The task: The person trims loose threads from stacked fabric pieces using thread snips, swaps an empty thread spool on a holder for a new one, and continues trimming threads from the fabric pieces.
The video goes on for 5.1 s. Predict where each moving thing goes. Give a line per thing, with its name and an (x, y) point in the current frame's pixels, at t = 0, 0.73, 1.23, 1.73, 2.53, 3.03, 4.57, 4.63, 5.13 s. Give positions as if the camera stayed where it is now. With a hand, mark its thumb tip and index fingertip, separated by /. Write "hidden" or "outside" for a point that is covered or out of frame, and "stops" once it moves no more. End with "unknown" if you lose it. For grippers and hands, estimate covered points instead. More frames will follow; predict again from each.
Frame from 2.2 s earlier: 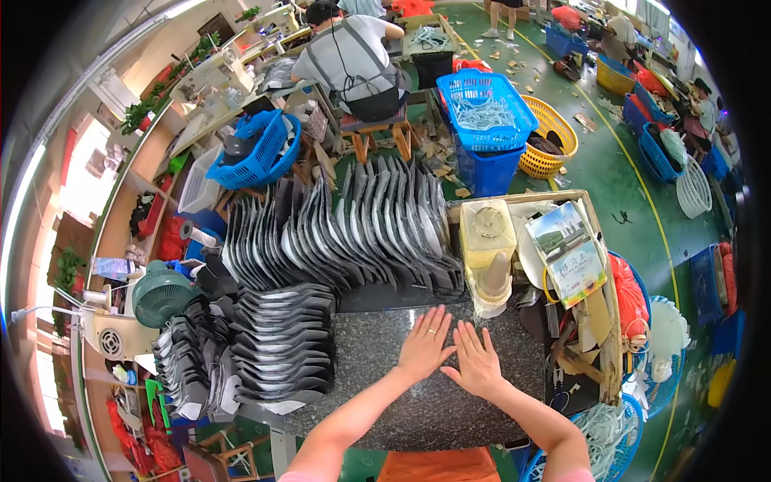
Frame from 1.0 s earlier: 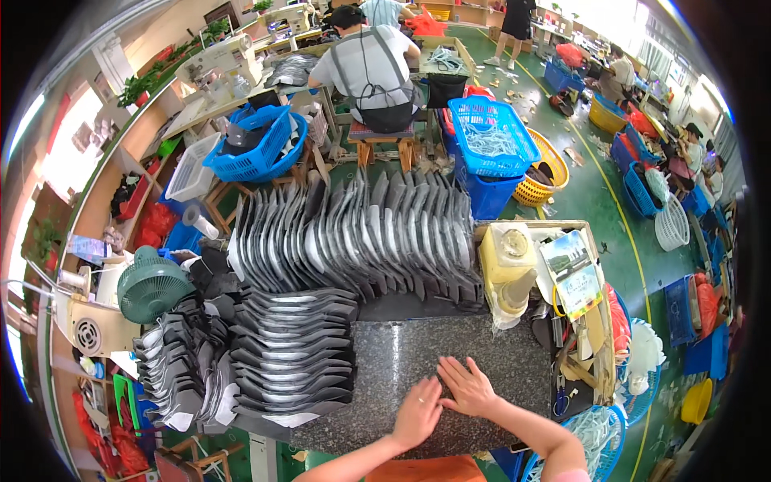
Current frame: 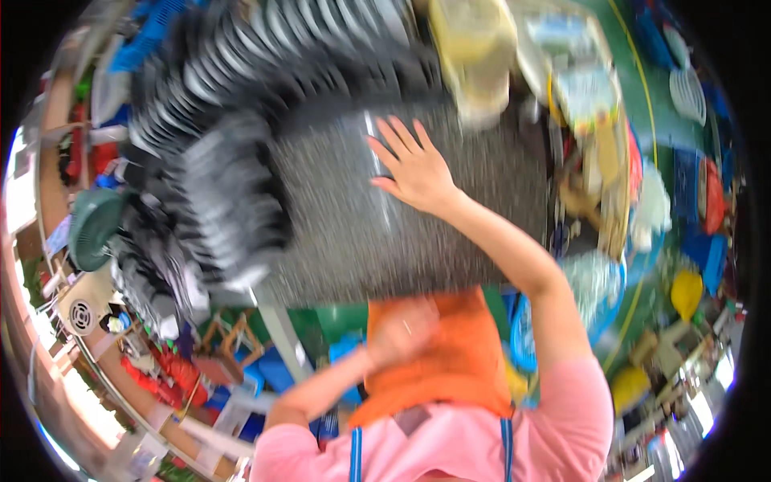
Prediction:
left hand: (423, 332)/(430, 316) (383, 238)/(367, 203) (432, 323)/(438, 293) (460, 280)/(452, 238) (394, 168)/(363, 134) (415, 205)/(402, 174) unknown
right hand: (378, 194)/(376, 152) (376, 308)/(369, 265) (365, 191)/(375, 144) (420, 225)/(413, 205) (384, 276)/(392, 239) (407, 253)/(402, 234) (556, 160)/(554, 154) (559, 153)/(556, 148) (542, 203)/(552, 199)

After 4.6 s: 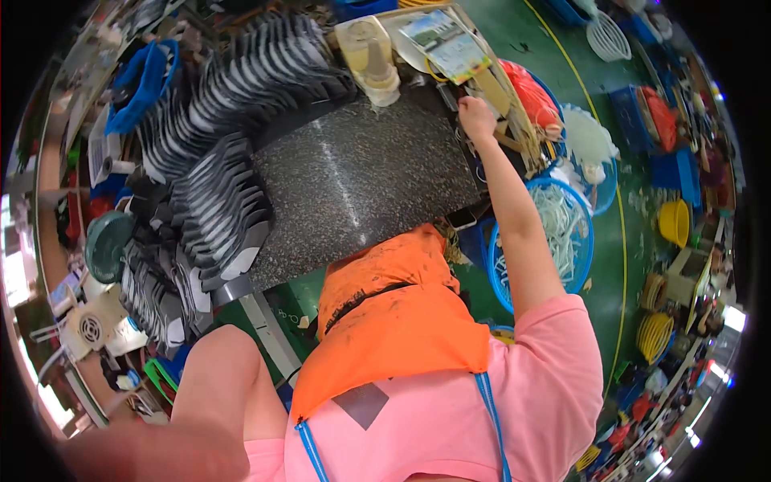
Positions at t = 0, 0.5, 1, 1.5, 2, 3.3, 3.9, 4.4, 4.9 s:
bundle of dark fabric pieces: hidden hidden hidden hidden hidden (453, 108) (361, 143) (366, 166) (358, 181)
right hand: (463, 103)/(463, 102) (471, 150)/(480, 145) (476, 126)/(478, 127) (439, 102)/(433, 89) (456, 117)/(449, 95) (460, 118)/(457, 107) (411, 95)/(414, 80) (408, 171)/(404, 168) (421, 146)/(432, 127)

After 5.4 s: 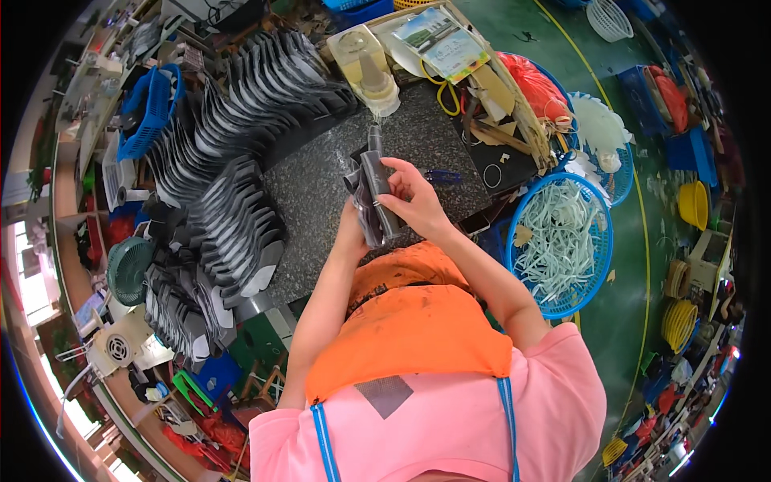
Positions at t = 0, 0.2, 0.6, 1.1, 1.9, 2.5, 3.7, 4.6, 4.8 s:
blue-handled thread snips: (440, 177) (440, 177) (440, 177) (440, 177) (440, 177) (440, 177) (302, 226) (307, 250) (254, 250)
bundle of dark fabric pieces: (375, 198) (383, 201) (360, 209) (364, 207) (396, 184) (496, 99) hidden hidden hidden
rubber band: (492, 176) (492, 176) (483, 170) (472, 171) hidden hidden hidden hidden hidden
left hand: (371, 185)/(379, 178) (390, 214)/(392, 194) (368, 215)/(372, 216) (376, 213)/(378, 211) (396, 216)/(402, 211) (330, 204)/(332, 201) (282, 242)/(299, 251) (162, 179)/(159, 176) (134, 183)/(131, 174)
right hand: (380, 200)/(381, 164) (391, 192)/(392, 170) (474, 176)/(477, 176) (475, 164)/(476, 166) (398, 146)/(388, 123) (512, 122)/(517, 110) (289, 241)/(286, 234) (284, 243)/(292, 265) (301, 242)/(306, 267)

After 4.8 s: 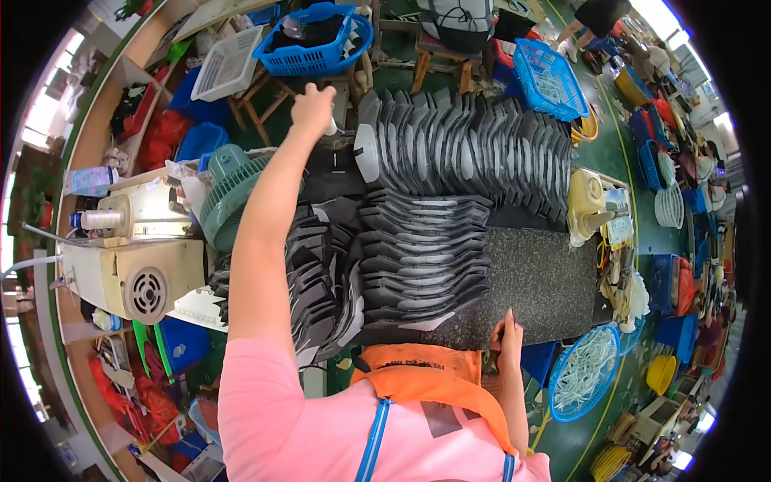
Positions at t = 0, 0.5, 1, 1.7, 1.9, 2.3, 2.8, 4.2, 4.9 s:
blue-handled thread snips: (502, 301) (477, 209) (554, 304) (538, 263) (534, 239) (518, 196) (436, 162) (485, 341) hidden
spool of white thread: (329, 123) (427, 170) (494, 129) (446, 208) (474, 242) (428, 203) (350, 113) (330, 117) (330, 117)
left hand: (328, 102)/(332, 89) (409, 93)/(408, 74) (408, 59)/(411, 65) (404, 161)/(411, 159) (441, 233)/(439, 223) (448, 232)/(441, 208) (346, 129)/(335, 110) (366, 395)/(372, 402) (428, 375)/(432, 364)
right hand: (508, 309)/(498, 330) (454, 204)/(477, 160) (538, 249)/(539, 236) (550, 235)/(533, 241) (528, 217)/(517, 222) (507, 175)/(494, 184) (423, 159)/(416, 171) (476, 351)/(477, 354) (432, 373)/(430, 366)

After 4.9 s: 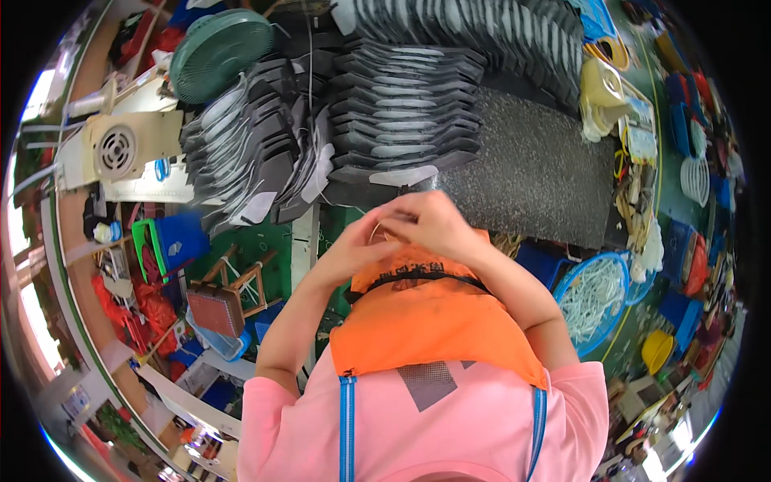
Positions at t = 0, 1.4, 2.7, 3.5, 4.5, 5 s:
blue-handled thread snips: hidden (481, 159) (451, 146) (371, 160) (453, 163) (429, 148)
left hand: (388, 231)/(395, 220) (370, 180)/(380, 186) (362, 171)/(361, 172) (333, 171)/(336, 163) (351, 164)/(355, 161) (358, 159)/(363, 153)
right hand: (388, 223)/(389, 218) (461, 163)/(458, 162) (445, 150)/(454, 150) (375, 178)/(381, 161) (452, 172)/(460, 162) (405, 151)/(407, 156)

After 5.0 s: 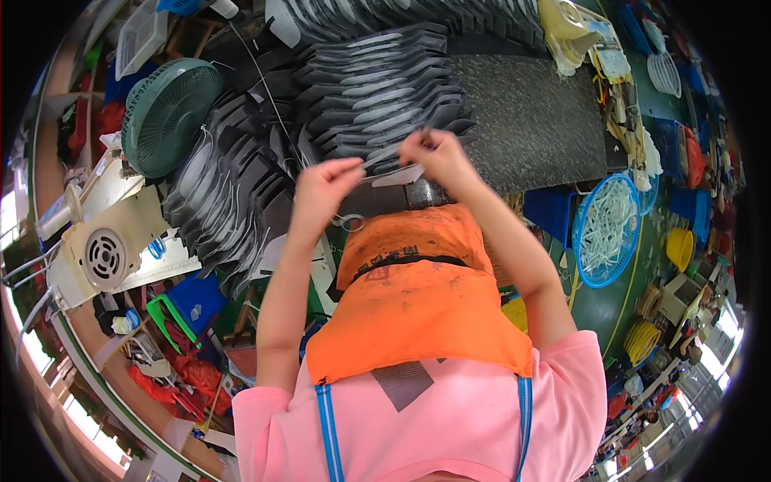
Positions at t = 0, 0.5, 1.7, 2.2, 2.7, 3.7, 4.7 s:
blue-handled thread snips: (425, 139) (433, 131) (426, 124) (351, 149) (376, 130) (425, 97) (429, 99)
left hand: (357, 173)/(359, 164) (367, 162)/(362, 158) (357, 152)/(356, 142) (332, 149)/(326, 142) (336, 155)/(334, 157) (352, 130)/(343, 126) (350, 130)/(349, 129)
right hand: (402, 149)/(405, 153) (441, 131)/(445, 130) (430, 127)/(433, 125) (364, 155)/(357, 143) (356, 149)/(349, 138) (429, 102)/(433, 92) (414, 109)/(418, 110)

